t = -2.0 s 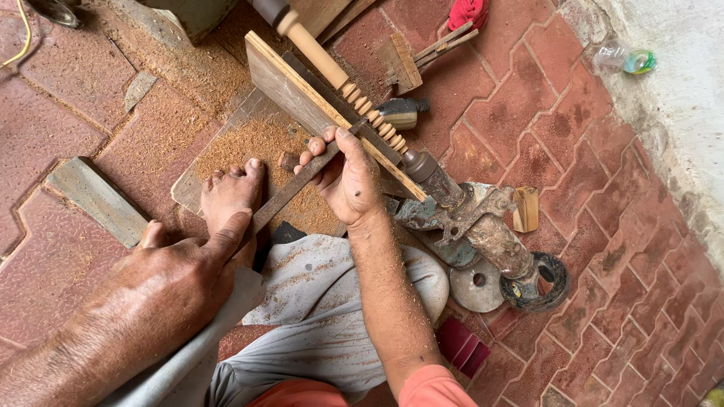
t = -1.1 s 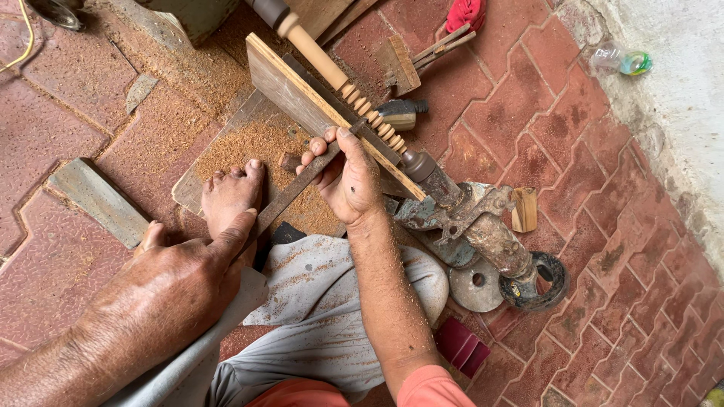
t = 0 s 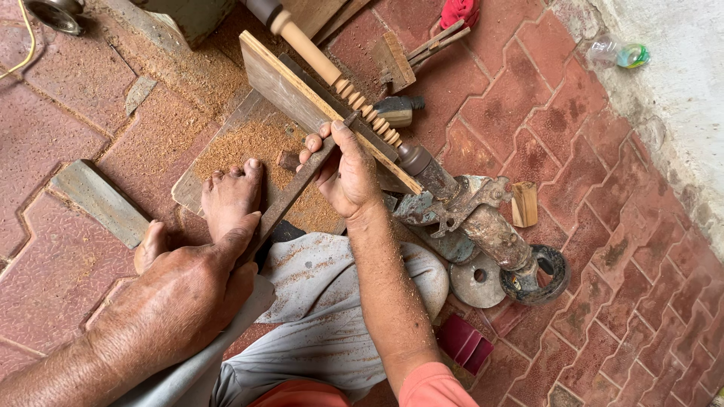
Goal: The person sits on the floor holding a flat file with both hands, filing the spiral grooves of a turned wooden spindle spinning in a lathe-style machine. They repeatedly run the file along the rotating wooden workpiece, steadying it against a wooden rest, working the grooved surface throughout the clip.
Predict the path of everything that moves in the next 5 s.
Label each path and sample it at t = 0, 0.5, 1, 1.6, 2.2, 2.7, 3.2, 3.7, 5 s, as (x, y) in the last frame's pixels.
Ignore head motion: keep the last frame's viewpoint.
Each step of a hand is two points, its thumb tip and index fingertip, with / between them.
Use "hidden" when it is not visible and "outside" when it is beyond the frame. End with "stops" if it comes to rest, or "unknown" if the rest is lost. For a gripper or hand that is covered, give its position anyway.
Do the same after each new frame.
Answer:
long flat metal file: (270, 216) (261, 212) (272, 218) (267, 221) (276, 227) (279, 231) (277, 231) (274, 234) (286, 246)
left hand: (244, 279)/(250, 235) (230, 274)/(236, 227) (234, 273)/(240, 234) (243, 256)/(258, 236) (252, 266)/(259, 245) (264, 270)/(264, 268) (253, 273)/(255, 271) (237, 275)/(247, 257) (248, 294)/(248, 263)
right hand: (339, 124)/(328, 135) (341, 133)/(323, 141) (350, 142)/(329, 150) (353, 138)/(335, 146) (354, 136)/(337, 148) (352, 137)/(338, 148) (352, 139)/(337, 149) (360, 155)/(344, 165) (376, 167)/(357, 174)

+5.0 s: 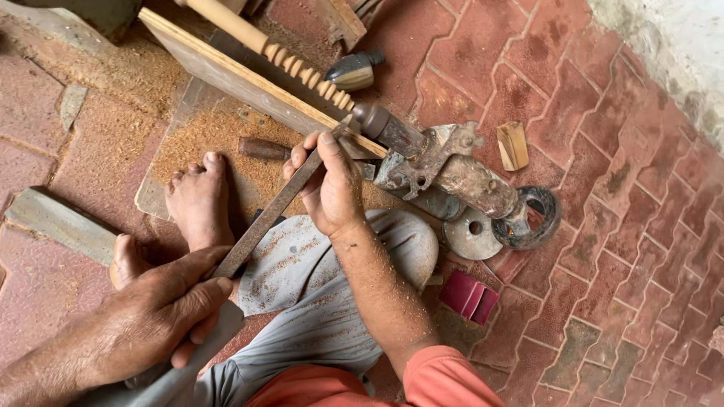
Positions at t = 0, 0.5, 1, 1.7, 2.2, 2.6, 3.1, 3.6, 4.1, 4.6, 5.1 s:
long flat metal file: (250, 239) (278, 242) (293, 245) (285, 242) (272, 237) (286, 239) (298, 241) (296, 241) (286, 238) (272, 234) (260, 230)
left hand: (221, 293)/(220, 262) (260, 295)/(264, 295) (296, 289)/(298, 291) (281, 290)/(284, 287) (261, 288)/(255, 289) (280, 292)/(281, 292) (301, 293)/(299, 290) (302, 293)/(299, 293) (282, 289)/(278, 291) (260, 288)/(253, 287) (246, 280)/(243, 276)
right hand: (329, 136)/(311, 148) (330, 134)/(311, 130) stops

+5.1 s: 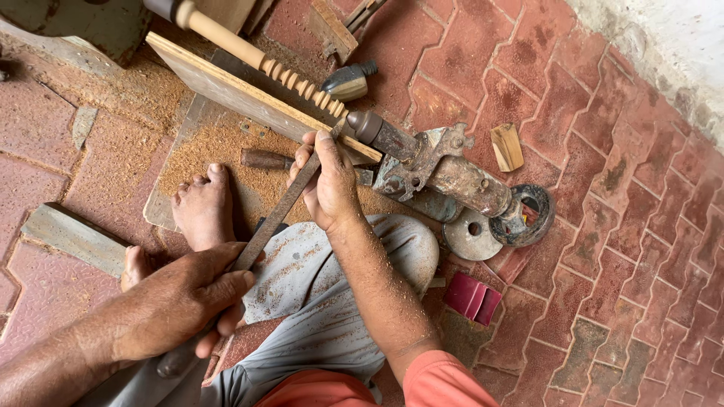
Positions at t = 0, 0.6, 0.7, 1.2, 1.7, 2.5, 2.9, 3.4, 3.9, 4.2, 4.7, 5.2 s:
long flat metal file: (262, 234) (185, 226) (183, 225) (181, 211) (178, 208) (144, 181) (151, 173) (145, 165) (147, 168) (138, 169) (140, 178) (159, 187)
left hand: (250, 282)/(247, 280) (161, 269)/(172, 264) (160, 267)/(172, 258) (162, 257)/(172, 243) (157, 246)/(161, 222) (106, 211)/(119, 200) (212, 171)/(207, 176) (215, 176)/(211, 179) (212, 176)/(210, 179) (170, 177)/(175, 177) (111, 205)/(124, 196) (128, 227)/(146, 231)
right hand: (325, 134)/(307, 141) (247, 127)/(236, 134) (245, 122)/(234, 130) (241, 101)/(230, 112) (240, 95)/(227, 106) (237, 84)/(222, 97) (234, 79)/(217, 93) (232, 75)/(215, 90) (233, 77)/(217, 92) (234, 78)/(218, 92) (233, 81)/(219, 97) (234, 84)/(221, 101)

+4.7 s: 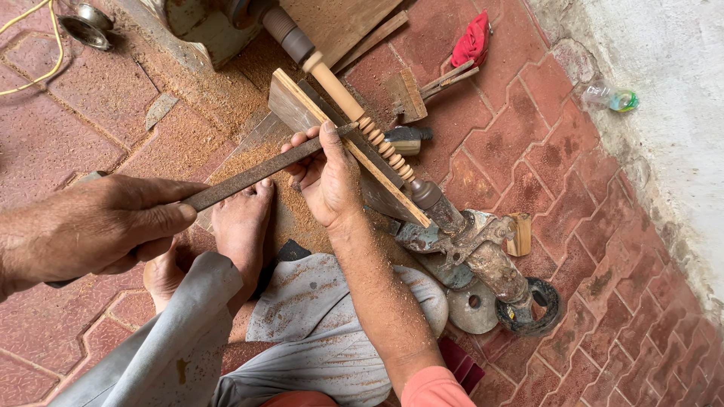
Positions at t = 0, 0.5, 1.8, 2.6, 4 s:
long flat metal file: (225, 189) (239, 201) (256, 223) stops
left hand: (199, 211)/(202, 199) (205, 233)/(209, 236) (224, 262)/(239, 264) (221, 268)/(236, 265) (225, 263)/(232, 254)
right hand: (331, 127)/(313, 135) (333, 130)/(314, 139) (328, 144)/(312, 147) stops

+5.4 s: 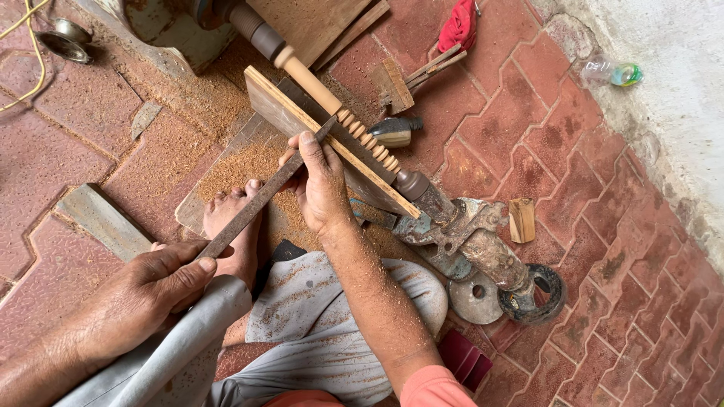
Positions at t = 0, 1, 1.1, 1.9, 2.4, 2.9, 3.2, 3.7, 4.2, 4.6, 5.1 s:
long flat metal file: (241, 219) (230, 222) (233, 223) (237, 223) (226, 219) (215, 217) (226, 219) (215, 216) (224, 222) (229, 221) (222, 219)
left hand: (207, 269)/(217, 260) (194, 266)/(197, 250) (199, 276)/(193, 255) (211, 281)/(205, 245) (199, 271)/(197, 236) (194, 267)/(196, 224) (200, 272)/(194, 239) (193, 264)/(196, 220) (194, 276)/(185, 252) (199, 270)/(193, 258) (184, 266)/(193, 241)
right hand: (310, 137)/(294, 144) (310, 138)/(288, 138) (310, 137)/(289, 138) (314, 135)/(294, 138) (314, 134)/(293, 136) (313, 132)/(291, 134) (313, 134)/(292, 136) (312, 132)/(291, 134) (299, 137)/(282, 140) (300, 137)/(283, 140) (304, 130)/(284, 133)

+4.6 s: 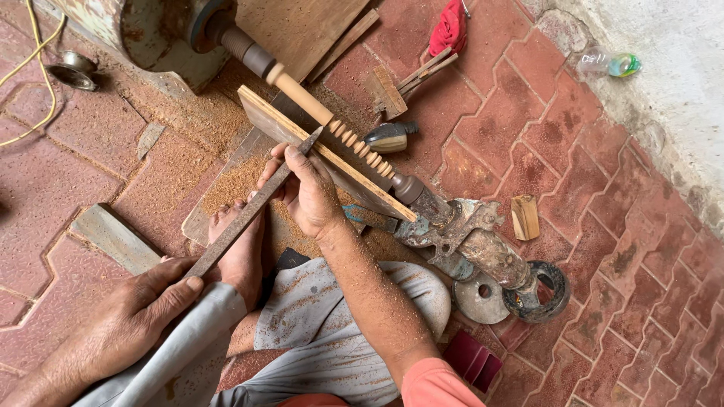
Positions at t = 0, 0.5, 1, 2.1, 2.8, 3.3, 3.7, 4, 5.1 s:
long flat metal file: (230, 233) (223, 231) (222, 227) (205, 218) (204, 217) (206, 218) (205, 218) (206, 217) (199, 215)
left hand: (202, 281)/(198, 270) (189, 278)/(197, 254) (193, 275)/(192, 250) (171, 259)/(179, 242) (174, 259)/(178, 235) (174, 260)/(179, 238) (170, 259)/(179, 240) (175, 258)/(186, 240) (168, 255)/(179, 233)
right hand: (294, 149)/(278, 153) (297, 142)/(279, 146) (298, 139)/(280, 144) (293, 136)/(275, 140) stops

